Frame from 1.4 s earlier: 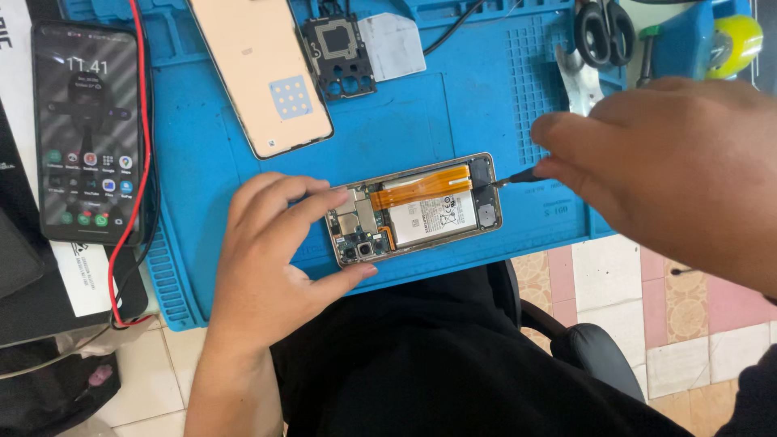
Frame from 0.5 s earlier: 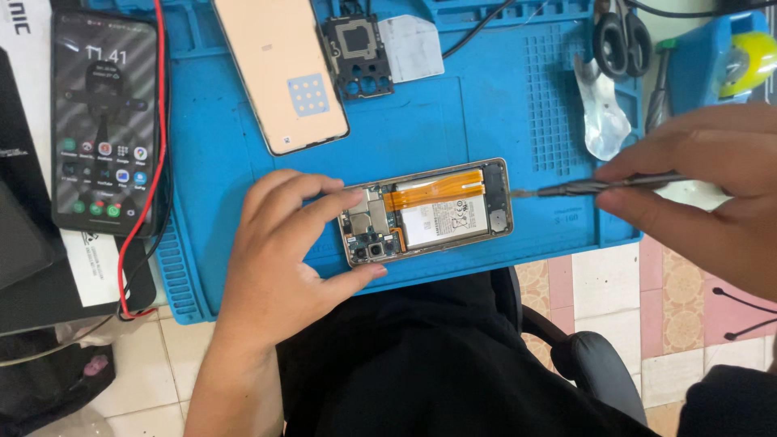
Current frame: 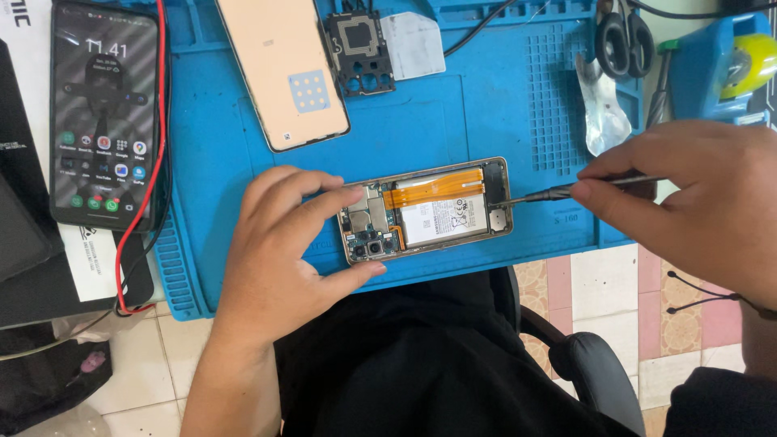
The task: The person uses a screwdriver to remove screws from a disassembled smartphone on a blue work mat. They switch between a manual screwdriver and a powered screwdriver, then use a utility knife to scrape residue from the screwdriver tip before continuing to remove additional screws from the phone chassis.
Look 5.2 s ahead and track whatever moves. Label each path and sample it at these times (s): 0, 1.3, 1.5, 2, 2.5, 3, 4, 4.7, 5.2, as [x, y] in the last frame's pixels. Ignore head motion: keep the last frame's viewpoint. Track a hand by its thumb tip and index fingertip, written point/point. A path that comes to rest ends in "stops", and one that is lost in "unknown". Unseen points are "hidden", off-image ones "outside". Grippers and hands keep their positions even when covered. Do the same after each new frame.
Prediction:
grey metal precision screwdriver: [580, 189] [542, 199] [543, 201] [543, 201] [548, 200] [547, 200] [540, 199] [544, 200] [545, 194]
right hand: [584, 188]/[598, 172] [552, 207]/[584, 194] [550, 215]/[587, 201] [555, 206]/[587, 196] [553, 210]/[590, 196] [553, 211]/[589, 200] [545, 226]/[595, 212] [556, 225]/[583, 205] [565, 221]/[603, 200]

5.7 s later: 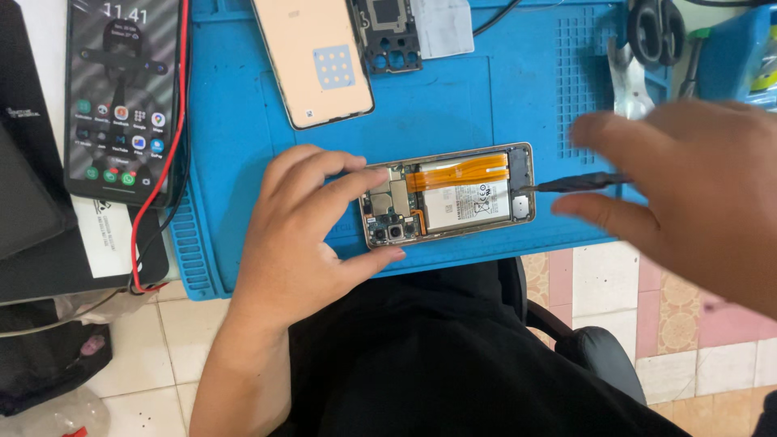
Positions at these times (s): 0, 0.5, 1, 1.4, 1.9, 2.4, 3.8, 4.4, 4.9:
grey metal precision screwdriver: [589, 182] [569, 186] [574, 184] [587, 180] [578, 194] [574, 192] [562, 179] [555, 185] [560, 190]
left hand: [395, 258]/[379, 178] [394, 257]/[379, 168] [394, 256]/[378, 167] [393, 257]/[377, 168] [389, 257]/[374, 175] [389, 241]/[369, 171] [522, 177]/[559, 140] [499, 181]/[540, 130] [506, 175]/[596, 147]
right hand: [572, 209]/[585, 148] [579, 194]/[561, 143] [581, 202]/[556, 145] [616, 208]/[593, 181] [599, 184]/[602, 195] [591, 188]/[588, 188] [567, 186]/[571, 178] [570, 187]/[570, 186] [579, 185]/[569, 191]

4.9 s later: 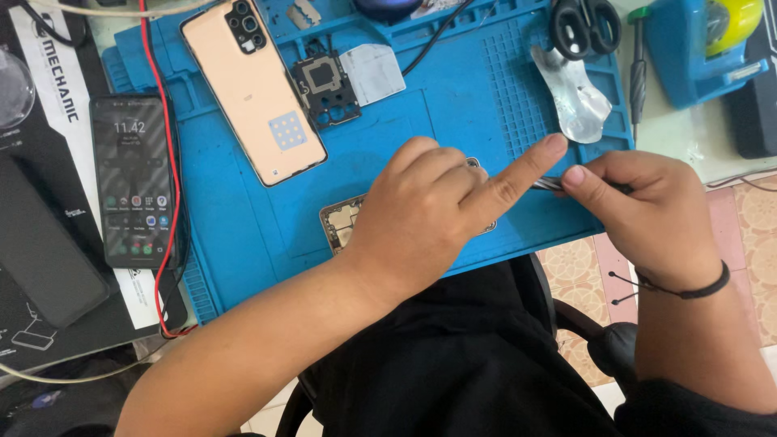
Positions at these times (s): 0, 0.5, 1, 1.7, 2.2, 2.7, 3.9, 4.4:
grey metal precision screwdriver: [556, 185] [583, 186] [572, 187] [529, 199] [558, 191] [570, 190] [596, 201] [595, 203]
opened smartphone chassis with exposed battery: [407, 215] [407, 215] [414, 217] [414, 217] [417, 217] [416, 217] [419, 200] [418, 201]
left hand: [482, 184]/[551, 145] [437, 202]/[421, 150] [450, 211]/[427, 177] [454, 211]/[429, 178] [462, 210]/[434, 177] [466, 209]/[438, 174] [456, 243]/[436, 158] [455, 245]/[437, 156]
right hand: [573, 177]/[567, 183] [604, 209]/[606, 173] [588, 199]/[598, 176] [564, 218]/[587, 195] [572, 221]/[559, 169] [593, 220]/[567, 169] [608, 205]/[617, 183] [609, 214]/[616, 191]

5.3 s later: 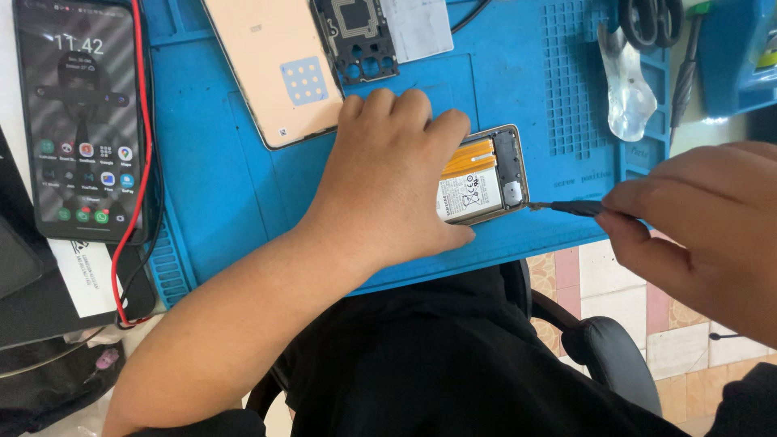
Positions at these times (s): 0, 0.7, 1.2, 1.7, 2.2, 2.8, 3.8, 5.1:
grey metal precision screwdriver: [589, 209] [523, 198] [513, 194] [537, 206] [546, 208] [556, 208] [577, 203] [543, 208]
opened smartphone chassis with exposed battery: [444, 187] [434, 184] [427, 178] [427, 191] [425, 191] [428, 192] [432, 193] [436, 188]
left hand: [456, 233]/[452, 139] [442, 229]/[436, 145] [467, 226]/[431, 142] [464, 184]/[432, 145] [459, 192]/[435, 146] [463, 192]/[437, 147] [468, 192]/[443, 147] [468, 191]/[443, 144]
right hand: [603, 226]/[611, 206] [549, 216]/[551, 203] [532, 223]/[527, 175] [593, 232]/[537, 182] [583, 228]/[548, 177] [610, 230]/[574, 217] [579, 208]/[604, 198] [569, 237]/[585, 209]

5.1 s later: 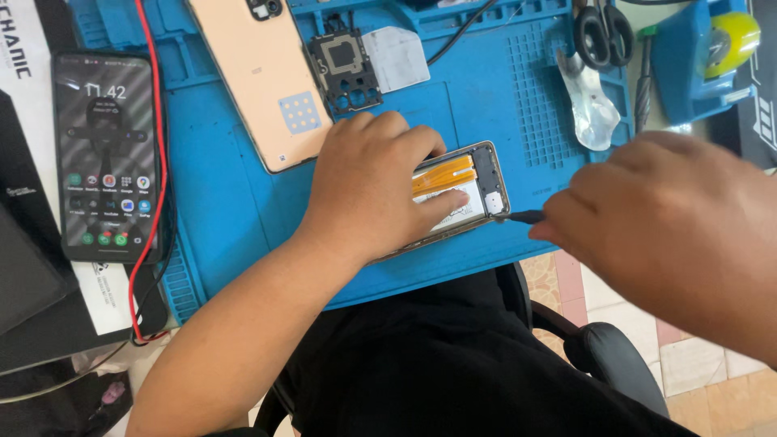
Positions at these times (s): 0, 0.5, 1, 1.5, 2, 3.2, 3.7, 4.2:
grey metal precision screwdriver: [529, 216] [522, 215] [539, 213] [536, 215] [527, 214] [579, 187] [558, 191] [546, 190]
left hand: [458, 204]/[432, 162] [463, 202]/[440, 158] [464, 201]/[441, 158] [464, 201]/[441, 157] [462, 202]/[438, 159] [464, 199]/[451, 162] [481, 212]/[478, 199] [488, 209]/[483, 189]
right hand: [555, 242]/[568, 215] [569, 225]/[533, 201] [564, 241]/[589, 215] [559, 231]/[556, 199] [561, 235]/[557, 205] [601, 205]/[601, 172] [581, 191]/[576, 187] [560, 176]/[563, 203]

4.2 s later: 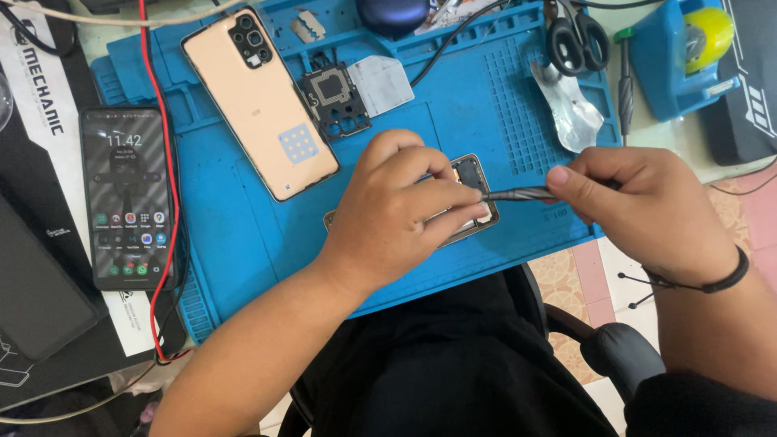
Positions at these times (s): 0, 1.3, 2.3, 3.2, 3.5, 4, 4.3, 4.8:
grey metal precision screwdriver: [543, 193] [568, 149] [537, 164] [490, 141] [505, 140] stops
left hand: [483, 217]/[476, 198] [482, 213]/[488, 204] [462, 190]/[473, 165] [322, 233]/[303, 225] [279, 236]/[256, 240] [304, 244]/[282, 250] [300, 242]/[280, 249] [280, 229]/[263, 239]
right hand: [558, 178]/[565, 205] [579, 151]/[589, 164] [544, 165]/[555, 179] [489, 156]/[502, 146] [589, 30]/[593, 10] outside outside outside

